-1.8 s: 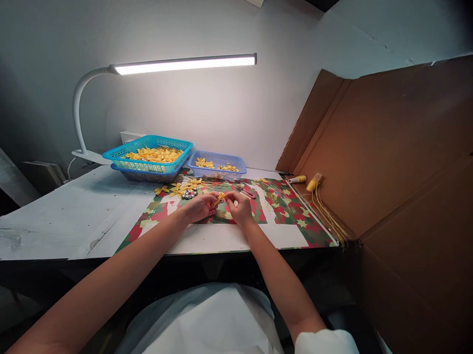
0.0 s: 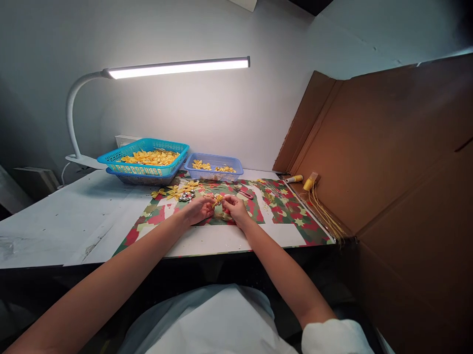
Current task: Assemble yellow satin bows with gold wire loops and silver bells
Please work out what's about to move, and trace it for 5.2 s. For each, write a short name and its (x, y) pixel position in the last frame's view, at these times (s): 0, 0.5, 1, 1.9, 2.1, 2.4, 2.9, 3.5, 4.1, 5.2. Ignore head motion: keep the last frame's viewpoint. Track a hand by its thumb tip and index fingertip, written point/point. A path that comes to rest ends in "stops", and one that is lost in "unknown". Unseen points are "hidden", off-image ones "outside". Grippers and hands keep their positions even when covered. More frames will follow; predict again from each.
right hand: (218, 199)/(221, 202) (219, 199)/(221, 202) (219, 199)/(222, 202) (224, 196)/(225, 197) (217, 200)/(216, 200) (221, 197)/(219, 196) (221, 197)/(219, 198) (220, 196)/(218, 199) (221, 197)/(218, 200) (239, 185)/(239, 189)

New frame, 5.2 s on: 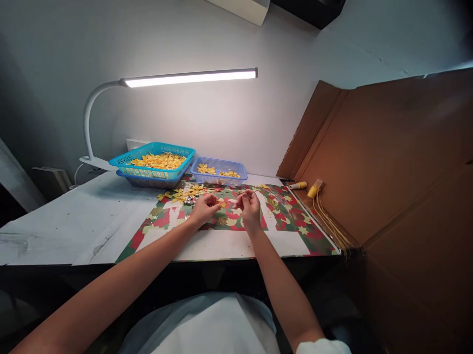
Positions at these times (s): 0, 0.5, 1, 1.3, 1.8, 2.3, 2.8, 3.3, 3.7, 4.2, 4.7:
yellow satin bow with gold loop and bell: (221, 204) (224, 209) (228, 217) (228, 210) (229, 200) stops
left hand: (221, 205)/(218, 204) (224, 211)/(227, 212) (228, 216)/(228, 219) (227, 211)/(227, 212) (230, 199)/(228, 202) stops
right hand: (244, 191)/(244, 194) (241, 188)/(239, 188) (235, 184)/(232, 188) (234, 183)/(230, 187) (245, 184)/(240, 181) (242, 195)/(236, 186) (234, 202)/(230, 201) (234, 203)/(229, 203) stops

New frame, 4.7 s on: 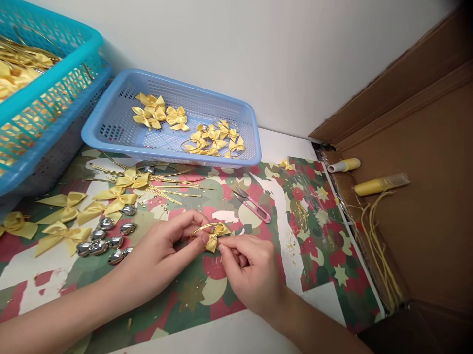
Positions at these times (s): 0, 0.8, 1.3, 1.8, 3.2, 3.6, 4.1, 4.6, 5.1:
left hand: (212, 235)/(211, 235) (213, 239)/(216, 242) (211, 233)/(211, 242) (211, 234)/(211, 241) (209, 239)/(208, 242) (212, 233)/(208, 245) (213, 234)/(209, 248) (213, 238)/(210, 251) (212, 238)/(210, 244)
right hand: (227, 247)/(215, 254) (224, 246)/(215, 252) (224, 245)/(215, 249) (225, 244)/(216, 251) (221, 247)/(214, 254) (219, 251)/(214, 257) stops

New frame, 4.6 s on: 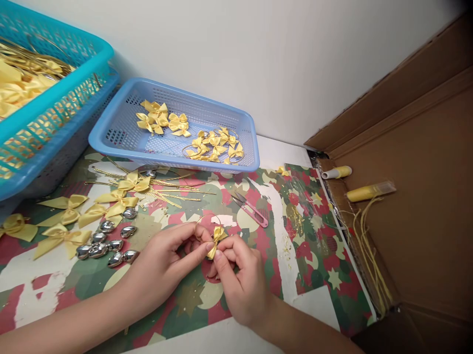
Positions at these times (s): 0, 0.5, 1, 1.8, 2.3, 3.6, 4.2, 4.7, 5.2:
yellow satin bow with gold loop and bell: (217, 239) (217, 239) (217, 239) (221, 234) (215, 232) (213, 210) (204, 164) (203, 175) (210, 201)
left hand: (213, 241)/(209, 254) (211, 241)/(209, 248) (212, 241)/(210, 250) (219, 240)/(215, 251) (216, 238)/(211, 244) (199, 211)/(196, 226) (197, 168)/(195, 180) (188, 170)/(184, 182) (193, 206)/(196, 213)
right hand: (218, 255)/(215, 264) (217, 255)/(215, 264) (217, 254)/(215, 264) (219, 246)/(214, 254) (221, 243)/(216, 250) (221, 238)/(213, 223) (216, 169)/(207, 177) (244, 177)/(231, 189) (271, 153)/(258, 164)

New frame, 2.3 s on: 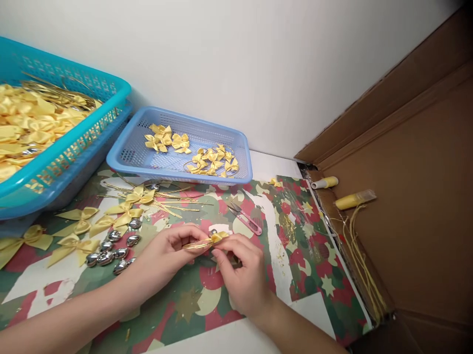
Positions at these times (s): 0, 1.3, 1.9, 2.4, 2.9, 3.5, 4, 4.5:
yellow satin bow with gold loop and bell: (213, 239) (211, 216) (204, 178) (203, 187) (209, 210) (214, 220) (210, 221) (214, 226)
left hand: (213, 243)/(209, 250) (199, 217)/(197, 230) (199, 181)/(197, 191) (190, 183)/(187, 193) (194, 214)/(196, 220) (202, 223)/(194, 229) (205, 223)/(196, 221) (205, 230)/(197, 228)
right hand: (218, 249)/(213, 256) (217, 240)/(211, 226) (214, 182)/(207, 188) (236, 188)/(226, 197) (255, 169)/(247, 178) (257, 168)/(249, 173) (243, 174)/(234, 177) (217, 190)/(211, 191)

